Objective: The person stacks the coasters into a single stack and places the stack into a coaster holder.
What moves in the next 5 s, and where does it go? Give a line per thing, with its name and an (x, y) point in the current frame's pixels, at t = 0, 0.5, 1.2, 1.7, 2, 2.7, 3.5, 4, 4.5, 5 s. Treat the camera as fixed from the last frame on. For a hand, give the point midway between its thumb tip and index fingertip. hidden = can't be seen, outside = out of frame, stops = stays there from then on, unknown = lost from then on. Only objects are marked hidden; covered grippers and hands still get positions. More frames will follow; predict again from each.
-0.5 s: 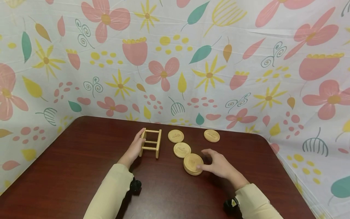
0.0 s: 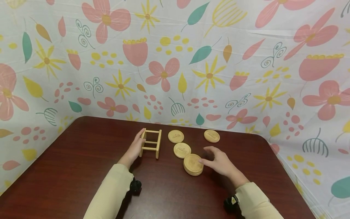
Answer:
right hand: (207, 154) (210, 151) (211, 149) (212, 147) unknown

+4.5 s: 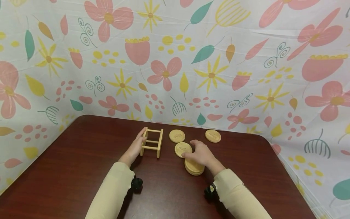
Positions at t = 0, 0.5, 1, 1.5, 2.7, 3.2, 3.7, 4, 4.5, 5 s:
round wooden coaster: (183, 150) (183, 150) (183, 150) (183, 150) (183, 149) (183, 147) (184, 146) (187, 146) (192, 148) (195, 151)
right hand: (192, 148) (191, 148) (189, 149) (189, 150) (189, 149) (189, 147) (190, 146) (193, 146) (198, 148) (201, 151)

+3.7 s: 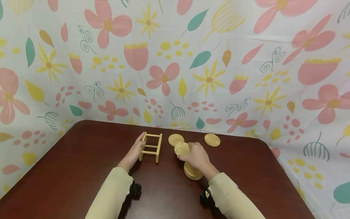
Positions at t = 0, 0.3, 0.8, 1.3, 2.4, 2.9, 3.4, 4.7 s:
round wooden coaster: (183, 150) (186, 149) (191, 152) (194, 155) (194, 162) (195, 164) stops
right hand: (189, 149) (192, 150) (197, 152) (200, 155) (200, 162) (200, 164) (200, 164) (198, 165)

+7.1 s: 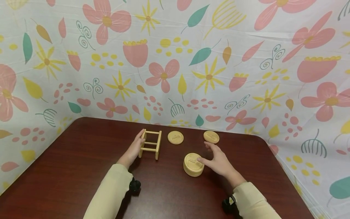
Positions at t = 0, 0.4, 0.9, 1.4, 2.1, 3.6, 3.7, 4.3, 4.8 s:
right hand: (206, 150) (209, 148) (213, 145) (216, 142) (218, 140) (220, 134) (220, 135) (219, 136) (218, 137)

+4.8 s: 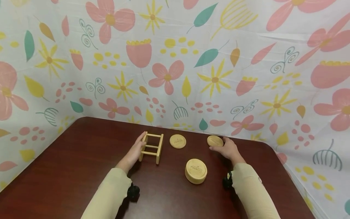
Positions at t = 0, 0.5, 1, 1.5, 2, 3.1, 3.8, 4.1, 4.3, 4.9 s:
round wooden coaster: (215, 142) (215, 141) (215, 142) (216, 142) (215, 143) (217, 143) (218, 145) (219, 145) stops
right hand: (223, 142) (222, 142) (221, 143) (221, 142) (221, 145) (223, 144) (224, 147) stops

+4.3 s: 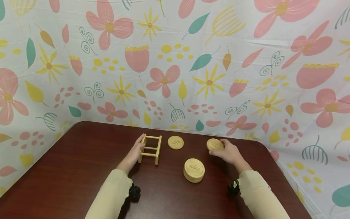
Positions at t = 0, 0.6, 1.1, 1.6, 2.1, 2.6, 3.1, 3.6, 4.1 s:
round wooden coaster: (215, 145) (215, 147) (215, 148) (214, 149) (211, 150) (210, 152) (208, 153) (207, 155) (204, 157)
right hand: (221, 146) (221, 147) (220, 147) (219, 149) (215, 149) (214, 152) (212, 153) (211, 155) (208, 156)

